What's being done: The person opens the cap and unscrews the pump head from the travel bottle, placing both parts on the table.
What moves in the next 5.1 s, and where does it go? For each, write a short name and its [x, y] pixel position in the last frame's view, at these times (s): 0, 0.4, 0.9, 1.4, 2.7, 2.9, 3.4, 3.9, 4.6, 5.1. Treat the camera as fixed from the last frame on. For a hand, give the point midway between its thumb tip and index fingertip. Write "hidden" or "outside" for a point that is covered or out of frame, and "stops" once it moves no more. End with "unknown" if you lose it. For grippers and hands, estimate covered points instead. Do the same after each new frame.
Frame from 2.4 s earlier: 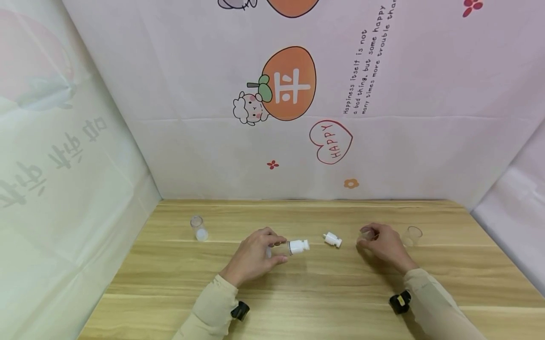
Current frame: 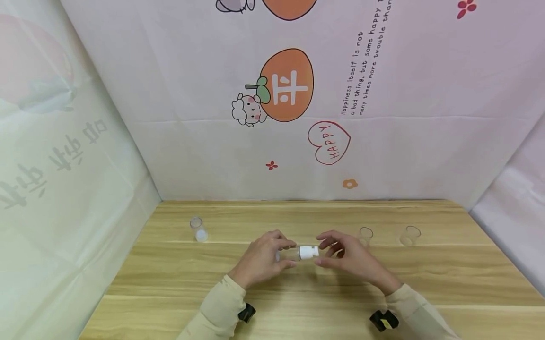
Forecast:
right hand: [321, 250] [315, 252] [311, 253] [311, 252] [311, 246] [313, 246] [312, 251] [312, 254] [310, 248] [311, 245]

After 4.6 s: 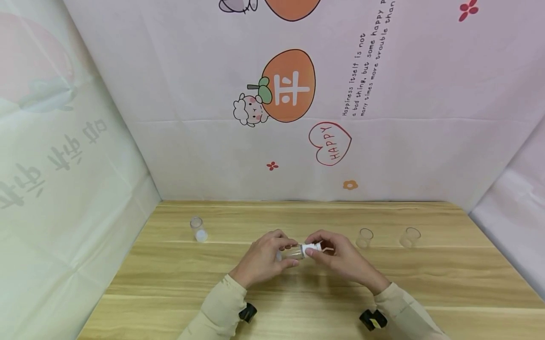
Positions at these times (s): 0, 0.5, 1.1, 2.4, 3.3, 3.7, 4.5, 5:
clear plastic travel bottle: [290, 253] [291, 253] [290, 251] [291, 252] [290, 251] [290, 253] [285, 250] [275, 244]
left hand: [303, 255] [304, 254] [303, 253] [304, 253] [303, 253] [303, 254] [297, 252] [286, 244]

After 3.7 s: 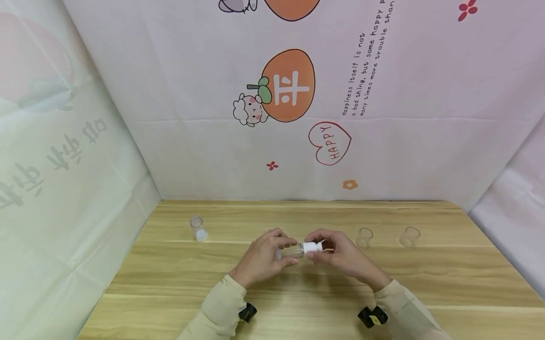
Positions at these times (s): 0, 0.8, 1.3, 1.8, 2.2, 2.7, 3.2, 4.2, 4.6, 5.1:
clear plastic travel bottle: [290, 252] [285, 250] [274, 243] [268, 241] [265, 242] [259, 242] [257, 242] [255, 239] [250, 235] [244, 229]
white pump head: [313, 248] [321, 245] [315, 246] [306, 244] [295, 241] [291, 241] stops
left hand: [303, 254] [297, 252] [286, 244] [279, 242] [275, 242] [269, 242] [268, 243] [265, 239] [261, 235] [255, 228]
right hand: [311, 250] [318, 246] [314, 247] [306, 245] [296, 242] [292, 242] [289, 241] [289, 238] [292, 237] [299, 239]

